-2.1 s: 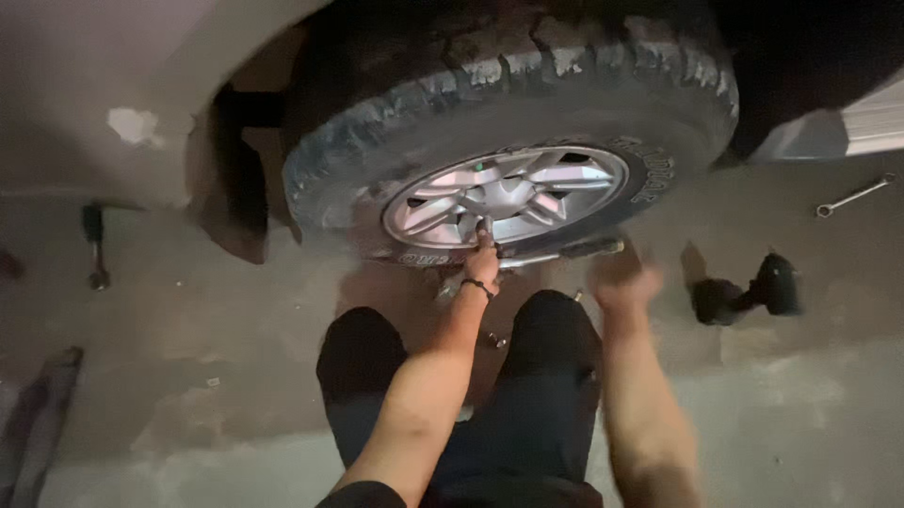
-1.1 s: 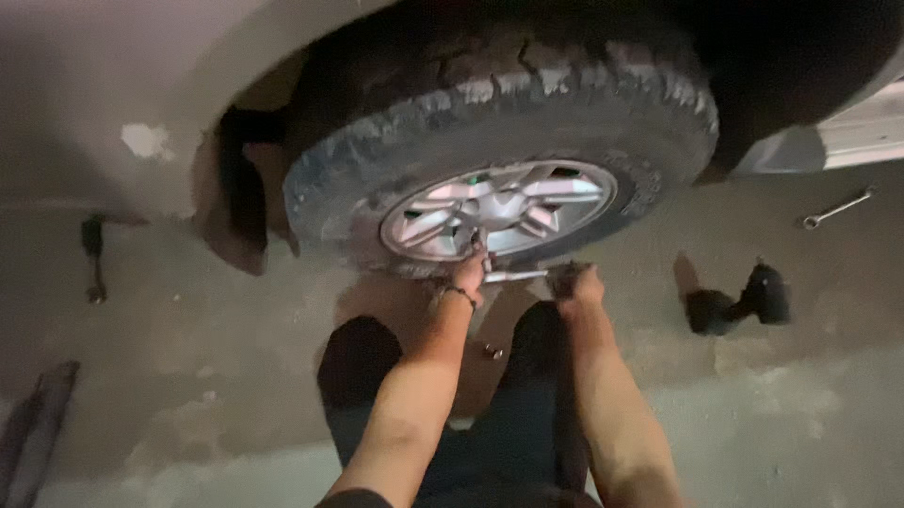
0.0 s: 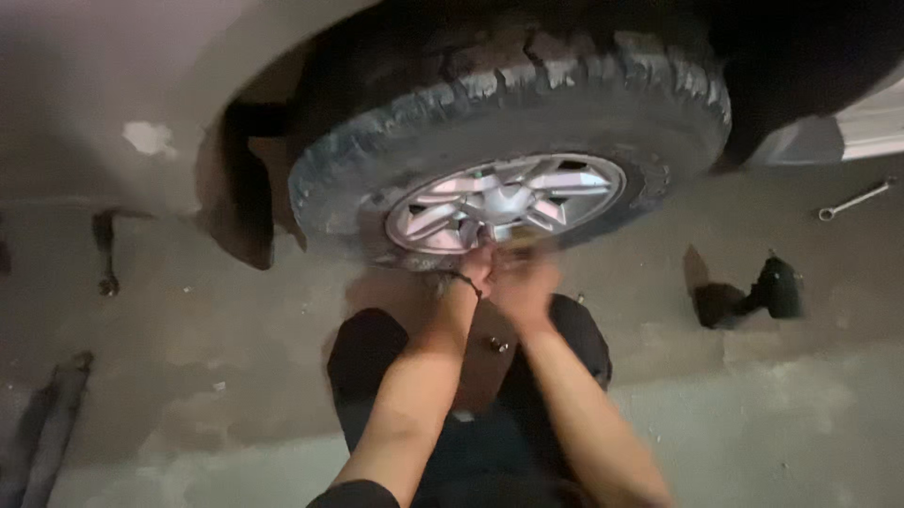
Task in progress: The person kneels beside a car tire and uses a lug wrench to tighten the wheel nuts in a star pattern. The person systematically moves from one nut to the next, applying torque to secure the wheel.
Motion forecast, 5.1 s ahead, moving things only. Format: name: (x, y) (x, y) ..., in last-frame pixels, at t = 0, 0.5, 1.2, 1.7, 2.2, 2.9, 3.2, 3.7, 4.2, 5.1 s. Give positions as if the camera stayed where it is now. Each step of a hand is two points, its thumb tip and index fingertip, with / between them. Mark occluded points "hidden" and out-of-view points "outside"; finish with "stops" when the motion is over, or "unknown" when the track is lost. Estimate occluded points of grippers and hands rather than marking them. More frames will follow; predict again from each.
long chrome socket wrench with dark grip: (506, 255) (536, 274) (533, 253) (536, 257) (548, 265) (544, 263) (542, 260) (531, 251) (547, 257) (548, 260)
right hand: (516, 248)/(519, 237) (559, 284)/(568, 270) (551, 239)/(554, 236) (549, 242)/(558, 235) (598, 259)/(586, 260) (570, 236)/(577, 243) (530, 253)/(552, 248) (495, 267)/(509, 266) (512, 261)/(513, 258) (512, 258)/(520, 255)

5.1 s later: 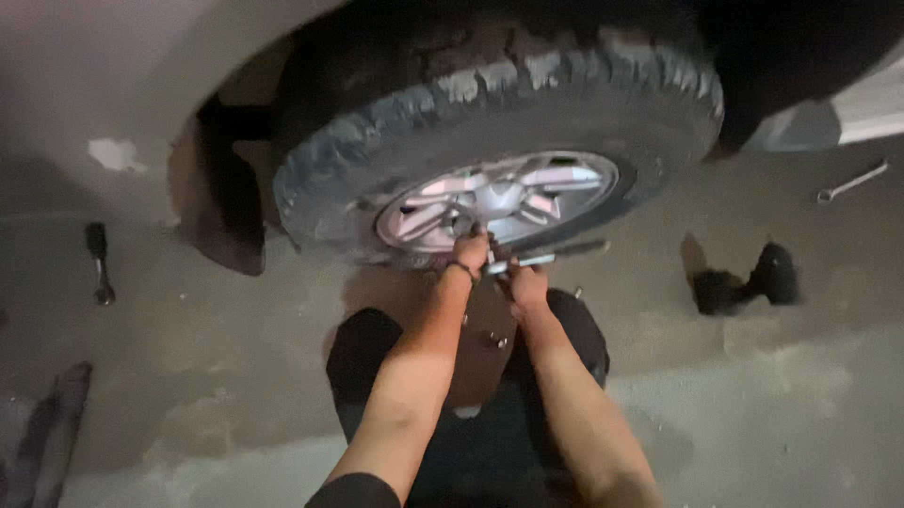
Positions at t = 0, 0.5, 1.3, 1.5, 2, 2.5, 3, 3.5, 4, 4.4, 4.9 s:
long chrome socket wrench with dark grip: (544, 258) (531, 266) (545, 263) (493, 255) (546, 261) (522, 270) (525, 265) (518, 253) (534, 266) (537, 251) (528, 272)
left hand: (484, 227)/(487, 241) (490, 239)/(483, 242) (495, 229)/(494, 243) (487, 233)/(484, 248) (485, 236)/(489, 254) (489, 229)/(494, 240) (494, 246)/(487, 251) (495, 241)/(489, 249) (487, 238)/(483, 248) (484, 237)/(485, 250) (490, 244)/(484, 248)
right hand: (507, 257)/(515, 254) (531, 264)/(519, 266) (512, 265)/(524, 259) (490, 269)/(497, 260) (496, 261)/(522, 266) (507, 261)/(505, 268) (491, 267)/(502, 267) (492, 284)/(500, 272) (500, 264)/(497, 278) (487, 270)/(506, 266) (506, 265)/(501, 273)

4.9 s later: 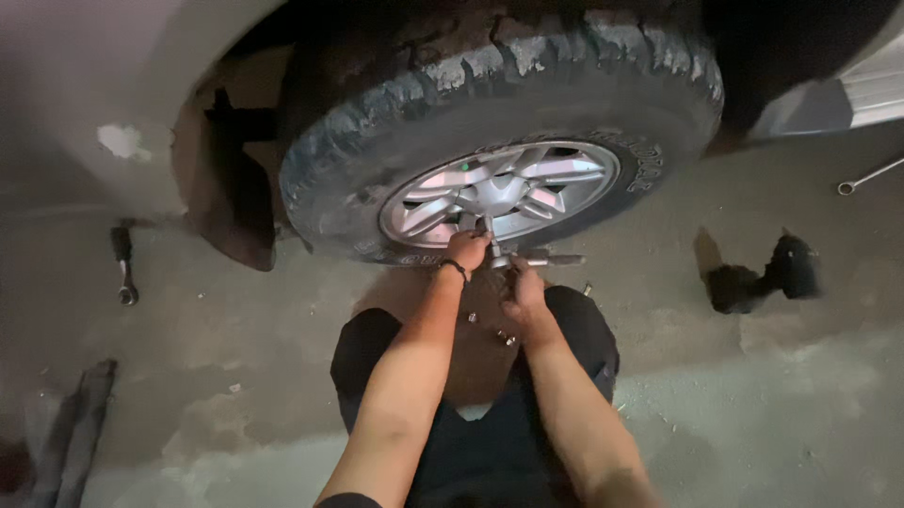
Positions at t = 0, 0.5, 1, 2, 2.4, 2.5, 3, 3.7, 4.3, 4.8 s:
long chrome socket wrench with dark grip: (534, 261) (529, 251) (496, 250) (521, 266) (526, 241) (530, 245) (530, 242) (537, 239) (551, 254) (514, 252)
right hand: (512, 254)/(507, 262) (495, 256)/(505, 251) (491, 264)/(508, 252) (503, 284)/(513, 276) (497, 258)/(520, 246) (493, 255)/(515, 248) (494, 263)/(511, 257) (501, 255)/(511, 253) (500, 252)/(517, 255) (512, 248)/(497, 264)

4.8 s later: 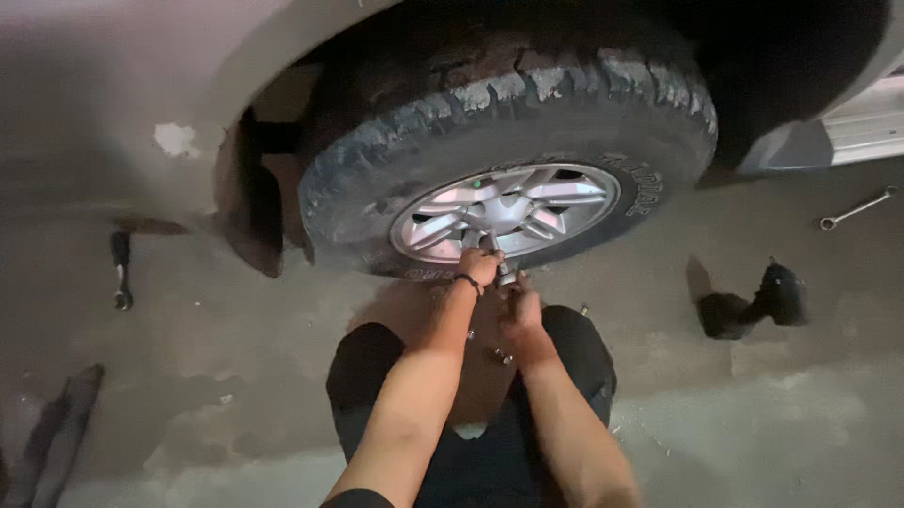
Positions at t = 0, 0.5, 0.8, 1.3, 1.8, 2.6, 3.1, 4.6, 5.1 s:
long chrome socket wrench with dark grip: (514, 275) (496, 266) (513, 277) (501, 270) (537, 264) (497, 267) (547, 278) (532, 276) (527, 287)
right hand: (513, 270)/(499, 285) (497, 281)/(513, 275) (506, 270)/(497, 277) (493, 279)/(506, 275) (497, 273)/(511, 275) (496, 280)/(505, 273) (504, 276)/(516, 273) (503, 278)/(514, 276) (517, 274)/(508, 285)

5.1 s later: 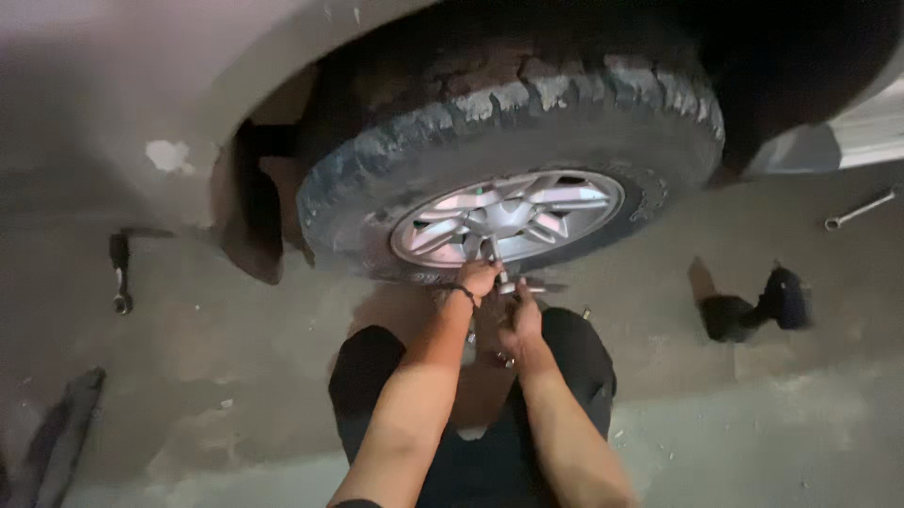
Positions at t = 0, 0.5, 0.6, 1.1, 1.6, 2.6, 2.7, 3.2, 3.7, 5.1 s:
long chrome socket wrench with dark grip: (525, 288) (552, 281) (514, 280) (526, 266) (509, 269) (516, 276) (509, 281) (540, 283) (546, 287) (612, 288)
left hand: (504, 259)/(496, 265) (506, 258)/(497, 266) (508, 253)/(500, 259) (506, 254)/(498, 258) (516, 258)/(500, 266) (508, 252)/(495, 257) (507, 253)/(498, 258) (503, 255)/(497, 260) (505, 263)/(500, 266) (523, 277)/(511, 288)
right hand: (516, 276)/(507, 287) (507, 274)/(504, 278) (518, 266)/(502, 281) (493, 277)/(501, 271) (500, 282)/(518, 271) (513, 268)/(496, 275) (513, 276)/(498, 283) (509, 270)/(498, 277) (504, 291)/(503, 295) (564, 304)/(571, 302)

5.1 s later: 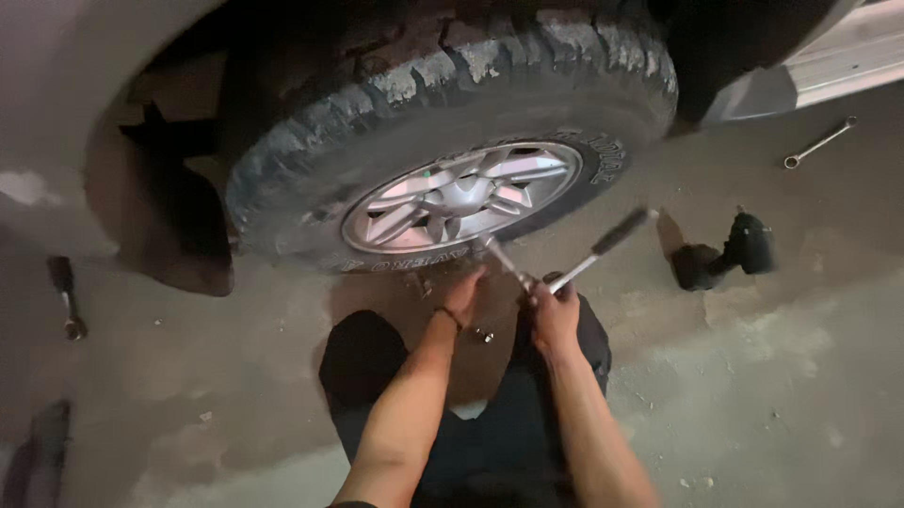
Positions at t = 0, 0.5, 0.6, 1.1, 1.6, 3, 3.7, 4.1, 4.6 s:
long chrome socket wrench with dark grip: (581, 267) (556, 251) (535, 254) (531, 230) (550, 245) (500, 243) (552, 243) (513, 241) (551, 238)
left hand: (492, 261)/(482, 271) (497, 225)/(491, 227) (499, 226)/(490, 226) (494, 228)/(498, 235) (501, 223)/(491, 231) (502, 211)/(500, 226) (504, 225)/(496, 235) (501, 229)/(499, 229) (505, 220)/(495, 233)
right hand: (534, 288)/(541, 285) (515, 247)/(514, 250) (518, 240)/(507, 245) (499, 251)/(517, 243) (504, 241)/(508, 252) (497, 248)/(516, 240) (507, 239)/(512, 249) (497, 246)/(516, 240) (508, 244)/(519, 250)

